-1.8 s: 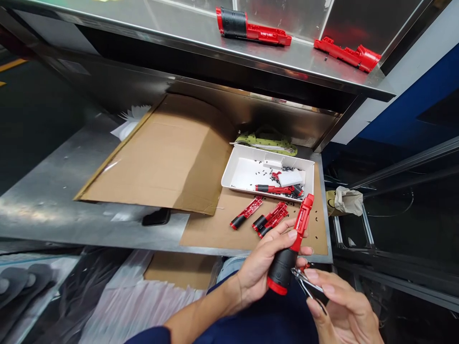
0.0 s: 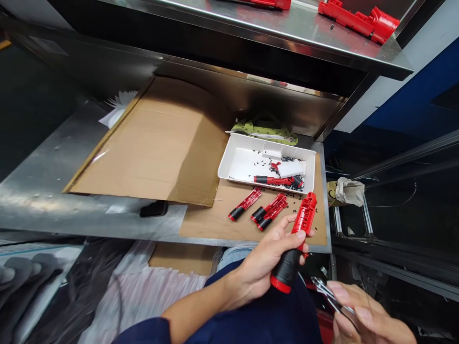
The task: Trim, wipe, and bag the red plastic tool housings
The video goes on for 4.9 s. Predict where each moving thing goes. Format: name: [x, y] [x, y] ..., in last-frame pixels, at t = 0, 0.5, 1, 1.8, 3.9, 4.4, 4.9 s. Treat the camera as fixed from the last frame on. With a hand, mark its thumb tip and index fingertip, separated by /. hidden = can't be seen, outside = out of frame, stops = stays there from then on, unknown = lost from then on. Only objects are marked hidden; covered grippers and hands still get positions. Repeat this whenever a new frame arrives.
metal nail clipper: [328, 294] [312, 285] [311, 285] [316, 292] hidden [307, 272] [309, 275]
red housing with black grip: [294, 243] [296, 243] [298, 245] [299, 247] [215, 203] stops
red housing with black grip: [245, 204] [245, 204] [245, 204] [245, 204] [244, 203] [269, 220] [289, 233]
left hand: [313, 234]/[306, 219] [310, 234]/[305, 221] [315, 236]/[310, 224] [318, 237]/[311, 224] [245, 207]/[243, 201] [264, 210]/[282, 216] [290, 225]/[299, 216]
right hand: [332, 317]/[343, 310] [316, 293]/[326, 290] [315, 296]/[325, 293] [318, 300]/[330, 297] unknown

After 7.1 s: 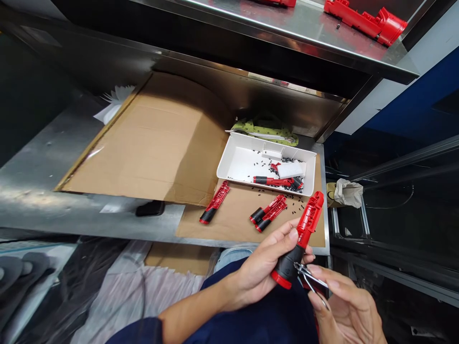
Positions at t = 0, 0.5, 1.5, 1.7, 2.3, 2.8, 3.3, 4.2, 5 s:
metal nail clipper: [311, 279] [356, 261] [301, 217] [294, 211] stops
red housing with black grip: [298, 241] [289, 229] [277, 219] [261, 222] [244, 229] [252, 228] [254, 231] [258, 234] [262, 231]
left hand: [301, 233]/[308, 224] [285, 217]/[304, 228] [247, 188]/[280, 196] [257, 196]/[271, 203] [265, 203]/[274, 222] [271, 203]/[276, 222] [273, 208]/[279, 227] [279, 208]/[281, 227] [281, 203]/[278, 216]
right hand: [311, 294]/[325, 288] [351, 270]/[369, 260] [300, 218]/[285, 229] [272, 238]/[256, 258] [276, 216]/[276, 216] [279, 215]/[281, 216] [281, 218]/[279, 219] [284, 221]/[283, 223] [287, 211]/[280, 212]

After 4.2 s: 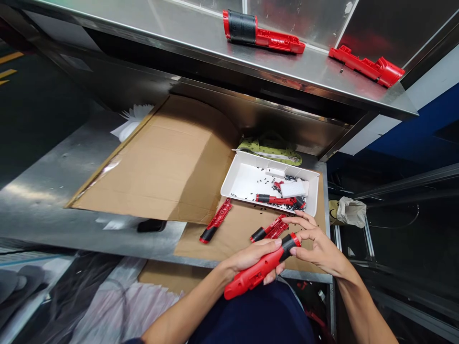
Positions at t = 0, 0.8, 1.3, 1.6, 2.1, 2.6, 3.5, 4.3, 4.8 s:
red housing with black grip: [263, 267] [266, 260] [255, 254] [255, 256] [258, 257] [249, 256] [233, 224] [238, 223] [238, 223]
red housing with black grip: [266, 229] [266, 229] [266, 229] [266, 229] [266, 229] [266, 230] [265, 230] [270, 248] [257, 278]
left hand: [284, 238]/[285, 256] [285, 230]/[282, 242] [273, 232]/[284, 249] [269, 240]/[285, 250] [276, 240]/[285, 250] [270, 238]/[279, 237] [249, 221]/[253, 215] [272, 224]/[285, 225] [280, 253]/[294, 251]
right hand: [288, 250]/[287, 252] [291, 237]/[284, 237] [301, 238]/[298, 240] [274, 263]/[273, 250] [279, 250]/[283, 254] [282, 246]/[275, 242] [270, 228]/[269, 228] [290, 238]/[276, 250] [295, 253]/[295, 248]

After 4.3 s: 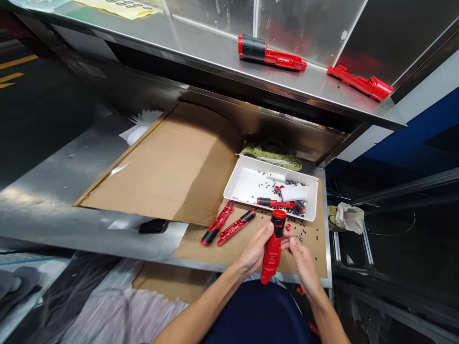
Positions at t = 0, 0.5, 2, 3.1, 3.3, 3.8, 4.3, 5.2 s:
red housing with black grip: [273, 247] [261, 273] [269, 268] [300, 257] [295, 267] [275, 266] [291, 246] [289, 282]
left hand: [275, 223]/[286, 226] [283, 250]/[296, 250] [293, 244]/[297, 251] [309, 246]/[310, 239] [313, 255]/[313, 244] [295, 250]/[304, 265] [296, 265]/[301, 238] [304, 297]/[315, 289]
right hand: [292, 238]/[278, 250] [296, 252]/[296, 247] [296, 249]/[295, 250] [312, 264]/[317, 260] [321, 277]/[313, 268] [353, 255]/[346, 251] [277, 272]/[288, 243] [294, 302]/[293, 292]

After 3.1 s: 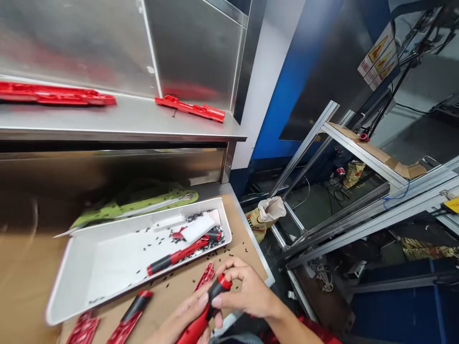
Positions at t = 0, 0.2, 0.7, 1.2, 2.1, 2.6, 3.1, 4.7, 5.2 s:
red housing with black grip: [204, 313] outside hidden outside hidden hidden hidden hidden [262, 286]
left hand: [209, 293]/[225, 274] [214, 299]/[230, 275] [186, 318]/[214, 315] [183, 340]/[199, 291] outside/[222, 335] outside/[218, 324] [181, 331]/[210, 321] unknown
right hand: [205, 316]/[222, 299] [214, 323]/[219, 312] [253, 262]/[250, 261] outside/[197, 304] outside outside/[214, 336] [213, 329]/[201, 323] unknown

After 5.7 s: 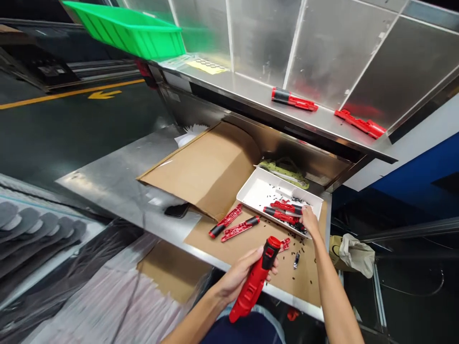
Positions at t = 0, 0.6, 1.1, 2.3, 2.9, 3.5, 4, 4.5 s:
red housing with black grip: [226, 221] [226, 221] [219, 222] [194, 211] [221, 221] [255, 243] [238, 258] [244, 260]
red housing with black grip: [240, 228] [240, 228] [240, 228] [226, 226] [229, 225] stops
red housing with black grip: [255, 280] [240, 243] [229, 233] stops
left hand: [266, 247]/[274, 257] [231, 232]/[235, 226] [214, 232]/[216, 231] [189, 222]/[199, 221] [204, 220]/[221, 215] [229, 218]/[254, 215] [256, 237]/[272, 234] [266, 240]/[279, 237]

